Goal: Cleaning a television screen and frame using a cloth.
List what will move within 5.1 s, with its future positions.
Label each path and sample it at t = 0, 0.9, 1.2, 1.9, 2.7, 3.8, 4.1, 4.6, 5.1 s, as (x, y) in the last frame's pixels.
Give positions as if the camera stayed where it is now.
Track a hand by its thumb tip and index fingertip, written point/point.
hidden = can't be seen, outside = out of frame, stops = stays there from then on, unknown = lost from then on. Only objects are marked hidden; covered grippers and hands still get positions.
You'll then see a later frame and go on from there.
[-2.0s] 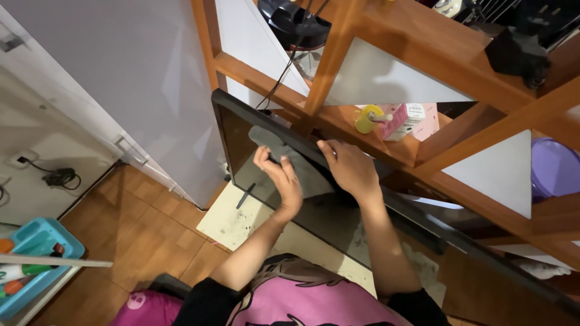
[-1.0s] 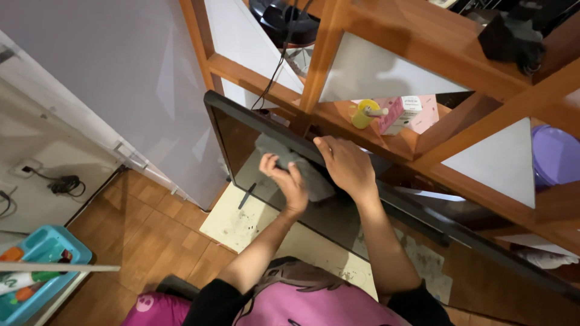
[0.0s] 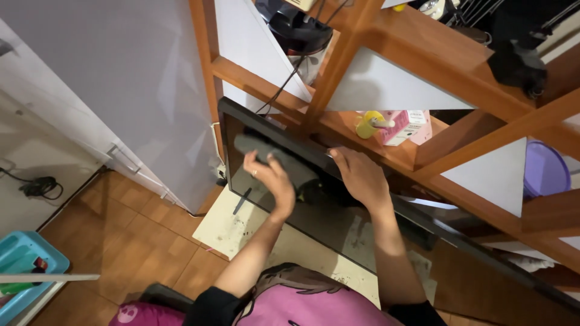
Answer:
grey cleaning cloth with yellow underside: (277, 163) (271, 200) (250, 165) (249, 174) (253, 143) (253, 115) (228, 108) (241, 122) (303, 157)
left hand: (268, 157)/(253, 152) (251, 177)/(238, 182) (239, 157)/(229, 155) (240, 164)/(226, 161) (250, 138)/(237, 130) (265, 104)/(257, 91) (229, 84)/(217, 75) (263, 109)/(256, 92) (331, 153)/(329, 136)
right hand: (335, 151)/(333, 151) (333, 156)/(334, 155) (330, 154)/(332, 150) (293, 134)/(303, 128) (297, 135)/(304, 135) (298, 134)/(303, 135) (299, 133)/(304, 132) (337, 120)/(333, 106) (419, 168)/(419, 164)

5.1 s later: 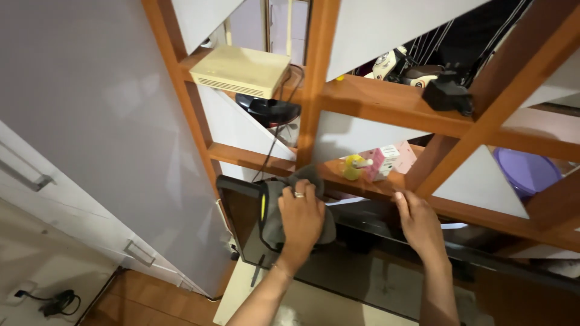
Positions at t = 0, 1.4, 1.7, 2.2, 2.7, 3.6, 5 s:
grey cleaning cloth with yellow underside: (295, 208) (335, 220) (263, 200) (403, 243) (349, 227) (376, 239) (406, 247)
left hand: (318, 199)/(312, 186) (343, 201)/(335, 190) (267, 171)/(259, 168) (426, 236)/(417, 225) (353, 208)/(346, 198) (383, 225)/(375, 214) (425, 242)/(416, 232)
right hand: (399, 194)/(400, 191) (468, 222)/(454, 222) (463, 224)/(451, 224) (469, 222)/(457, 217) (471, 223)/(460, 214) (472, 226)/(468, 207) (536, 240)/(532, 239)

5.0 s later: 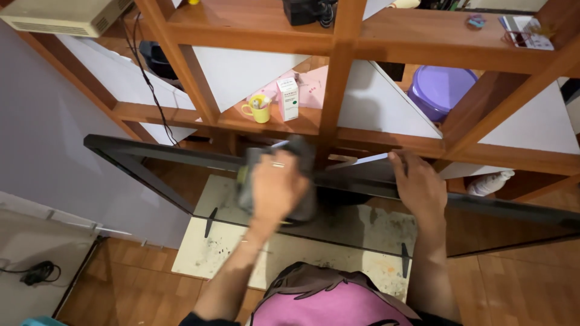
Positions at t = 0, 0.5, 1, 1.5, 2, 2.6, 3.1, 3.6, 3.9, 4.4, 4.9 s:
grey cleaning cloth with yellow underside: (276, 181) (278, 176) (323, 186) (240, 175) (329, 187) (246, 178) (196, 166) (194, 166) (137, 157) (119, 147) (159, 184)
left hand: (295, 173)/(287, 165) (304, 169)/(296, 158) (354, 183)/(347, 171) (256, 150)/(245, 143) (373, 180)/(366, 164) (266, 159)/(255, 153) (207, 143)/(198, 133) (207, 148)/(196, 141) (149, 136)/(138, 128) (108, 127)/(103, 122) (141, 179)/(135, 173)
right hand: (393, 154)/(398, 154) (388, 156)/(395, 158) (403, 154)/(395, 155) (399, 154)/(392, 158) (396, 155)/(396, 162) (394, 156)/(397, 158) (392, 158)/(394, 155) (273, 158)/(273, 147) (221, 150)/(221, 137) (183, 134)/(187, 125) (185, 132)/(191, 127)

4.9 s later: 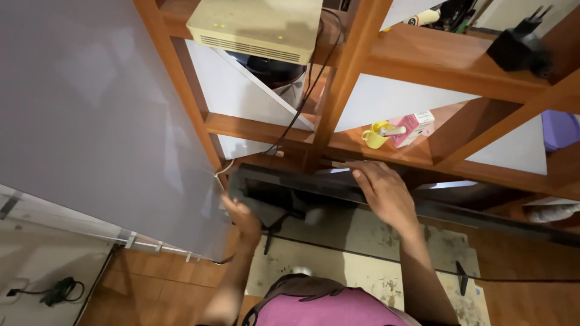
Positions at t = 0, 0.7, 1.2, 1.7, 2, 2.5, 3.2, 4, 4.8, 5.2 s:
grey cleaning cloth with yellow underside: (256, 206) (260, 198) (276, 219) (282, 206) (304, 212) (266, 219) (328, 230) (375, 230) (387, 230) (353, 239)
left hand: (237, 201)/(226, 192) (242, 196)/(231, 188) (291, 231)/(293, 231) (300, 209)/(291, 207) (318, 225)/(327, 227) (279, 219)/(270, 216) (346, 234)/(341, 232) (390, 231)/(387, 232) (397, 227)/(385, 227) (365, 238)/(359, 238)
right hand: (356, 171)/(352, 162) (352, 168)/(348, 161) (353, 173)/(351, 165) (353, 174)/(351, 163) (353, 174)/(352, 161) (352, 178)/(351, 164) (374, 200)/(365, 180) (470, 217)/(460, 196) (465, 220)/(457, 198) (460, 219)/(455, 198)

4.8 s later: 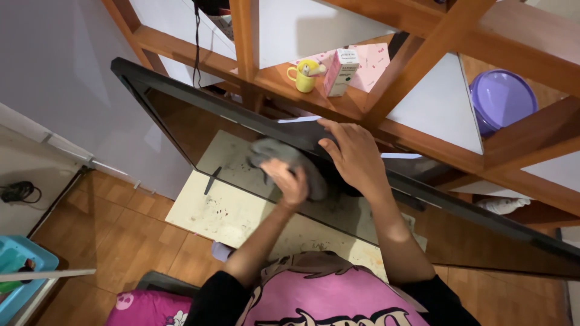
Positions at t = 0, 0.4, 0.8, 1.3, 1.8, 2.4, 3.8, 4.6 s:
grey cleaning cloth with yellow underside: (287, 166) (275, 182) (270, 158) (306, 194) (285, 176) (290, 189) (296, 183) (323, 189)
left hand: (300, 165)/(285, 162) (287, 183)/(281, 181) (271, 154)/(255, 147) (317, 209)/(321, 206) (281, 170)/(269, 164) (297, 190)/(281, 180) (298, 182)/(283, 174) (330, 190)/(321, 183)
right hand: (321, 141)/(324, 121) (318, 141)/(323, 121) (318, 138)/(322, 118) (378, 142)/(380, 134) (369, 144)/(376, 136) (370, 145)/(378, 137) (365, 139)/(371, 135) (371, 144)/(374, 140)

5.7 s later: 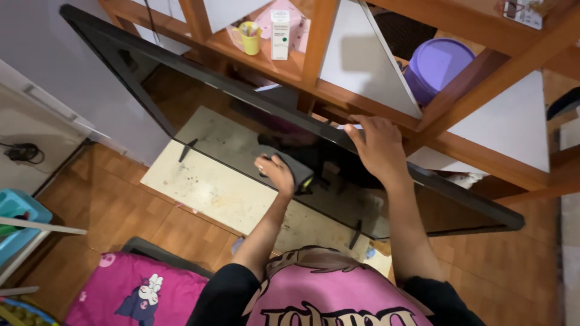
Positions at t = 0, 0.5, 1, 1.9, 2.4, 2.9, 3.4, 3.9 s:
grey cleaning cloth with yellow underside: (285, 168) (331, 165) (296, 169) (299, 173) (331, 174) (305, 182) (358, 182) (313, 175)
left hand: (273, 155)/(266, 154) (345, 168)/(336, 161) (283, 156)/(278, 157) (290, 162)/(281, 159) (337, 171)/(328, 167) (295, 169)/(289, 169) (368, 184)/(361, 175) (313, 171)/(304, 166)
right hand: (347, 128)/(355, 118) (344, 127)/(350, 118) (342, 128)/(349, 119) (342, 132)/(350, 120) (349, 129)/(359, 106) (409, 139)/(413, 135) (414, 138)/(416, 133) (416, 138)/(420, 133)

